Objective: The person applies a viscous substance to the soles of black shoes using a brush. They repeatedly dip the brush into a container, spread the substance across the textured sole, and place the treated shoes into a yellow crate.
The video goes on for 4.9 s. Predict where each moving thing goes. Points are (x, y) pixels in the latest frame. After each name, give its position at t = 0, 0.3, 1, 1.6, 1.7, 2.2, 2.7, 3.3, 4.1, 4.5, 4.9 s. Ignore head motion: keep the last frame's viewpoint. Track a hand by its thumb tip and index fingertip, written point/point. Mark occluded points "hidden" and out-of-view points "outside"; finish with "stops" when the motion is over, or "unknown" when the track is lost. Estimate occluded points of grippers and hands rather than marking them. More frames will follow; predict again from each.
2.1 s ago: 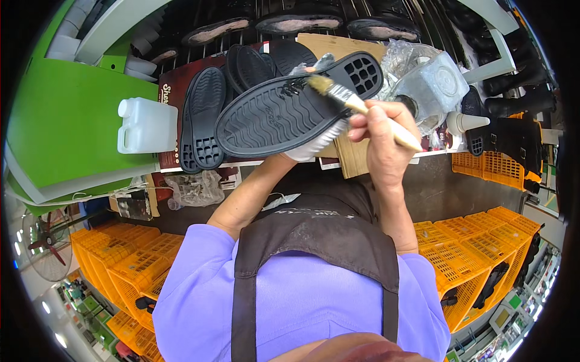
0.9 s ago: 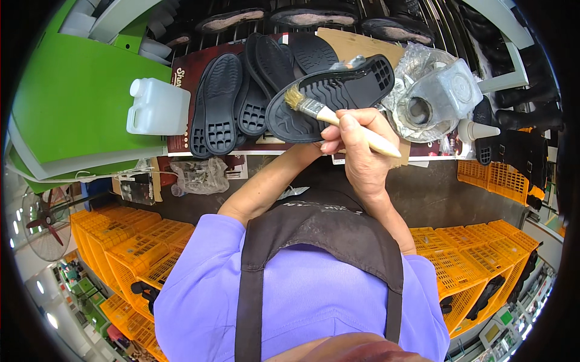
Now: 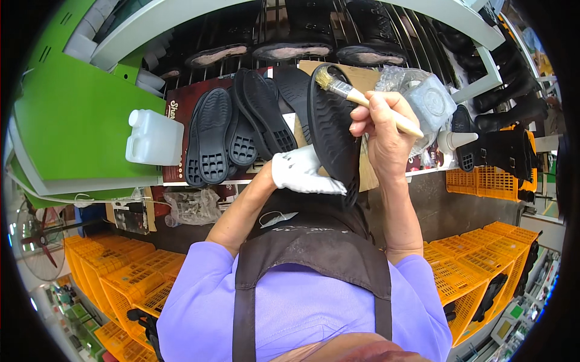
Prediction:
wooden-handled brush: (364, 101) (371, 97) (335, 131) (321, 154) (322, 156) (322, 160) (317, 157) (346, 148) (312, 137) (274, 157) (277, 140)
black rubber shoe sole: (333, 131) (323, 141) (305, 133) (294, 123) (293, 125) (296, 138) (305, 157) (293, 161) (258, 143) (278, 142) (283, 154)
left hand: (331, 189)/(344, 167) (302, 156)/(332, 153) (274, 115)/(312, 117) (268, 102)/(301, 101) (268, 103)/(300, 102) (283, 112)/(307, 112) (315, 152)/(327, 151) (294, 126)/(315, 151) (305, 136)/(301, 103) (302, 144)/(315, 143) (318, 170)/(314, 157)
right hand: (375, 97)/(367, 100) (380, 93)/(372, 95) (342, 126)/(335, 130) (326, 149)/(320, 151) (327, 151)/(321, 153) (329, 153)/(324, 156) (330, 155)/(322, 149) (358, 150)/(353, 143) (323, 133)/(318, 134) (278, 152)/(275, 156) (273, 134)/(274, 139)

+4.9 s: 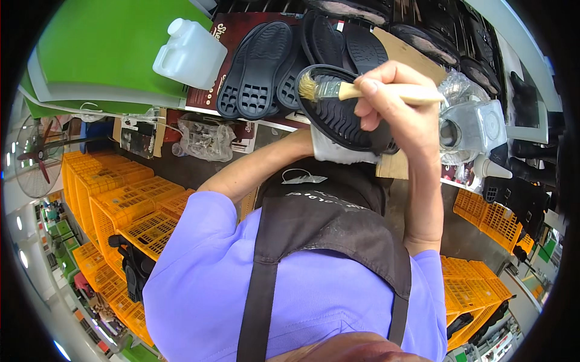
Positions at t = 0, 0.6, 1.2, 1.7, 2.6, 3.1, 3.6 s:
wooden-handled brush: (364, 91) (390, 82) (392, 89) (348, 150) (469, 125) (445, 127) (453, 131)
black rubber shoe sole: (344, 110) (335, 95) (333, 100) (327, 80) outside hidden hidden
black rubber shoe sole: (365, 50) (365, 50) (365, 50) (365, 50) (365, 50) (365, 50) (377, 69)
left hand: (378, 141)/(376, 126) (301, 72)/(347, 91) (309, 86)/(343, 96) (306, 65)/(339, 75) outside unknown
right hand: (365, 82)/(358, 89) (388, 93)/(385, 80) (388, 98)/(387, 88) (346, 161)/(343, 151) (479, 141)/(471, 125) (452, 132)/(447, 122) (461, 140)/(457, 129)

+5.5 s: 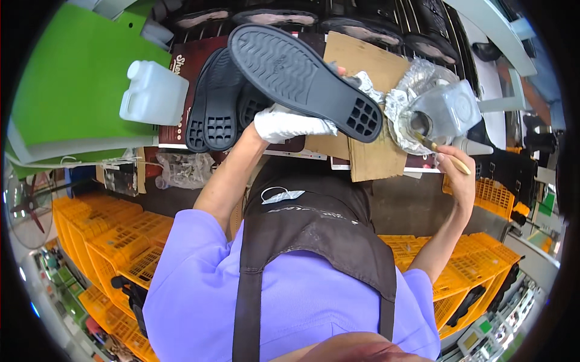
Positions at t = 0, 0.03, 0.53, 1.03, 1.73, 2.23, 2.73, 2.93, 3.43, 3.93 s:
wooden-handled brush: (439, 151) (440, 149) (439, 153) (395, 128) (401, 113) (359, 122) (332, 126) (351, 112) (379, 85) (360, 101)
black rubber shoe sole: (304, 83) (303, 83) (306, 81) (313, 108) (306, 112) (313, 110) (322, 107) (323, 102) (330, 122) (317, 118)
left hand: (334, 130)/(337, 71) (334, 131)/(337, 71) (340, 130)/(344, 69) (366, 123)/(350, 72) (359, 127)/(344, 79) (339, 106)/(340, 78) (340, 125)/(349, 122) (345, 139)/(349, 131) (316, 176)/(332, 151) (283, 113)/(319, 118)
right hand: (438, 155)/(437, 148) (440, 153)/(438, 148) (450, 153)/(443, 149) (410, 136)/(401, 126) (417, 116)/(406, 110) (371, 120)/(359, 116) (343, 122)/(331, 122) (363, 110)/(349, 107) (390, 81)/(377, 80) (365, 95)/(354, 96)

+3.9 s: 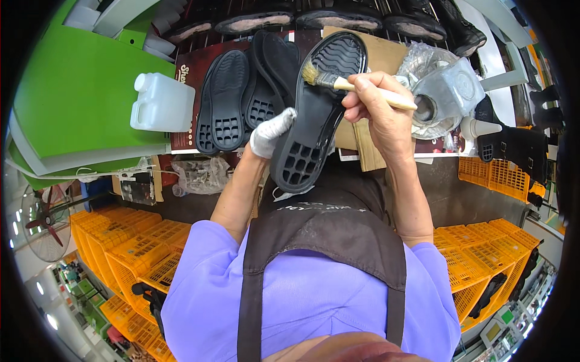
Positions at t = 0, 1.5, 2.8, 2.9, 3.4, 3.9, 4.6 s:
wooden-handled brush: (356, 88) (329, 136) (361, 105) (350, 106) (294, 130) (309, 94) (345, 78)
black rubber shoe sole: (319, 110) (314, 131) (273, 107) (280, 113) (300, 112) (317, 124) (296, 119)
left hand: (284, 108)/(320, 110) (318, 116)/(333, 115) (343, 108)/(329, 67) (343, 112)/(334, 74) (325, 114)/(337, 105) (338, 171)/(348, 144) (269, 112)/(303, 112)
right hand: (360, 81)/(350, 83) (334, 131)/(329, 131) (378, 103)/(368, 102) (366, 104)/(355, 103) (299, 123)/(294, 126) (301, 90)/(305, 94) (346, 89)/(342, 82)

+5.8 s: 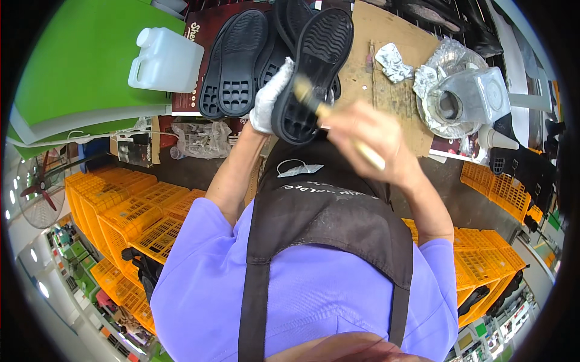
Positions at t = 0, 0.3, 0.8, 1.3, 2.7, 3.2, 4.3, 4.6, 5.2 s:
wooden-handled brush: (335, 120) (365, 70) (346, 108) (376, 71) (361, 115) (395, 85) (405, 109) (477, 106) (444, 101)
black rubber shoe sole: (313, 77) (316, 90) (316, 94) (321, 84) (291, 110) (318, 76) (330, 61) outside hidden
left hand: (286, 68)/(319, 72) (283, 72)/(320, 81) (285, 69)/(317, 84) (300, 82)/(317, 67) (299, 64)/(298, 40) (283, 68)/(325, 73) (302, 53)/(338, 56) outside outside
right hand: (339, 133)/(332, 122) (369, 80)/(360, 70) (358, 123)/(344, 114) (374, 69)/(368, 68) (365, 97)/(355, 108) (409, 80)/(392, 76) (411, 120)/(404, 110) (489, 121)/(483, 106) (456, 107)/(448, 97)

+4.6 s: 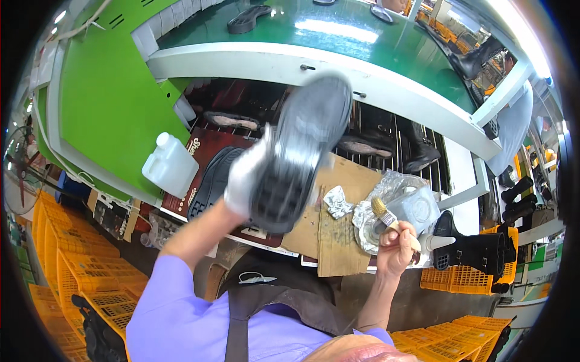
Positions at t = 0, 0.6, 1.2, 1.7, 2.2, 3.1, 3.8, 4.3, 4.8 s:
wooden-handled brush: (396, 225) (370, 228) (367, 229) (394, 233) (388, 235) (391, 244) (399, 244) (324, 237) (328, 228)
black rubber shoe sole: (269, 185) (269, 185) (274, 190) (260, 178) (277, 193) (311, 216) (281, 200) (286, 219) (282, 220)
left hand: (273, 125)/(315, 131) (295, 91)/(298, 89) (284, 206)/(263, 188) (251, 176)/(248, 175) (264, 205)/(281, 193) (289, 202)/(318, 215) (314, 224)/(308, 184) (309, 225)/(308, 193) (314, 237)/(311, 201)
right hand: (406, 233)/(402, 224) (380, 230)/(374, 224) (376, 231)/(371, 224) (399, 233)/(395, 229) (385, 229)/(387, 232) (385, 247)/(385, 242) (412, 247)/(404, 242) (331, 240)/(325, 233) (337, 228)/(330, 224)

